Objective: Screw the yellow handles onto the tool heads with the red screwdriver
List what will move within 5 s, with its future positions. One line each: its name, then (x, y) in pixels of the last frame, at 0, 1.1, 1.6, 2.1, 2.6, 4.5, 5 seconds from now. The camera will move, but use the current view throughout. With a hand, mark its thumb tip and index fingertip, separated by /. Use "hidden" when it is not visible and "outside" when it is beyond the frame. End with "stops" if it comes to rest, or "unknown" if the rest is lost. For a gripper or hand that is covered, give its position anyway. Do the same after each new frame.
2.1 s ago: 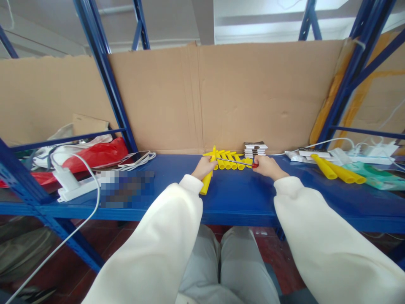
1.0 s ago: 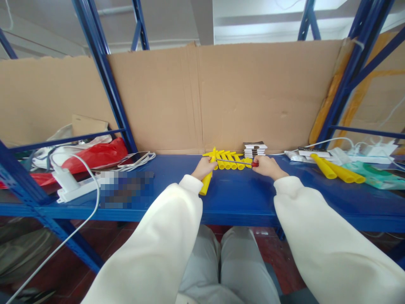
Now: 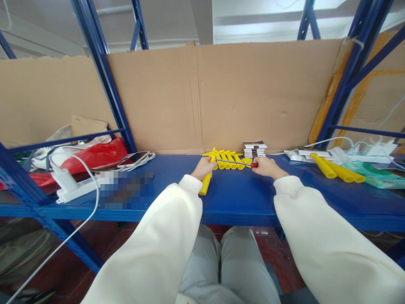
yellow plastic scraper tool: (209, 173) (209, 173) (208, 173) (206, 171) (206, 171) (243, 164) (249, 166)
red-handled screwdriver: (252, 165) (253, 165) (253, 165) (252, 166) (251, 166) (264, 172) (264, 172)
left hand: (215, 165)/(218, 165) (215, 165)/(217, 165) (213, 164)/(216, 164) (209, 163)/(213, 162) (210, 163)/(213, 162) (252, 155)/(252, 153) unknown
right hand: (254, 168)/(253, 168) (254, 167)/(253, 168) (254, 168)/(253, 169) (251, 169)/(251, 169) (250, 169)/(252, 170) (245, 157)/(250, 158) (248, 158)/(254, 160)

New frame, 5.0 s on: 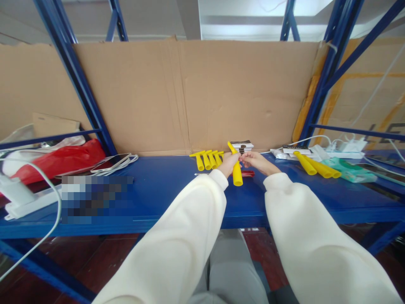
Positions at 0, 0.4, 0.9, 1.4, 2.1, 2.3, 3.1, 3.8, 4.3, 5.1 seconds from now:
yellow plastic scraper tool: (237, 166) (241, 167) (242, 169) (213, 168) (200, 173) stops
red-handled screwdriver: (244, 174) (244, 174) (244, 174) (244, 174) (244, 174) (244, 174) (244, 174) (230, 174) (241, 161) (239, 160)
right hand: (235, 158)/(241, 160) (249, 155)/(248, 156) (255, 162)/(252, 160) (256, 165)/(254, 163) (247, 161)/(248, 166) (245, 165)/(245, 168) (244, 159)/(243, 163) (238, 176)/(239, 173) (247, 163)/(245, 162) (243, 162)/(242, 160)

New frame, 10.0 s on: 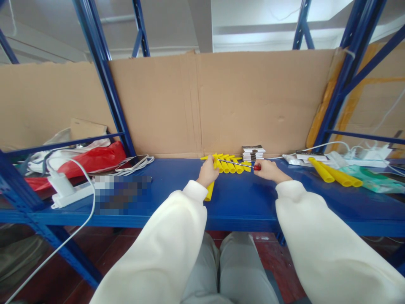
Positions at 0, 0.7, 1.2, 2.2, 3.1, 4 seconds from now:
yellow plastic scraper tool: (212, 178) (212, 178) (213, 178) (217, 177) (232, 178) (230, 176)
red-handled screwdriver: (256, 168) (256, 168) (256, 169) (248, 176) stops
left hand: (217, 169)/(216, 161) (217, 169)/(217, 161) (218, 169)/(217, 162) (222, 165)/(224, 158) (238, 170)/(243, 164) (236, 168)/(240, 159)
right hand: (254, 171)/(255, 170) (256, 170)/(256, 169) (256, 172)/(255, 171) (249, 180)/(247, 177) (242, 162)/(244, 163) (266, 168)/(265, 170)

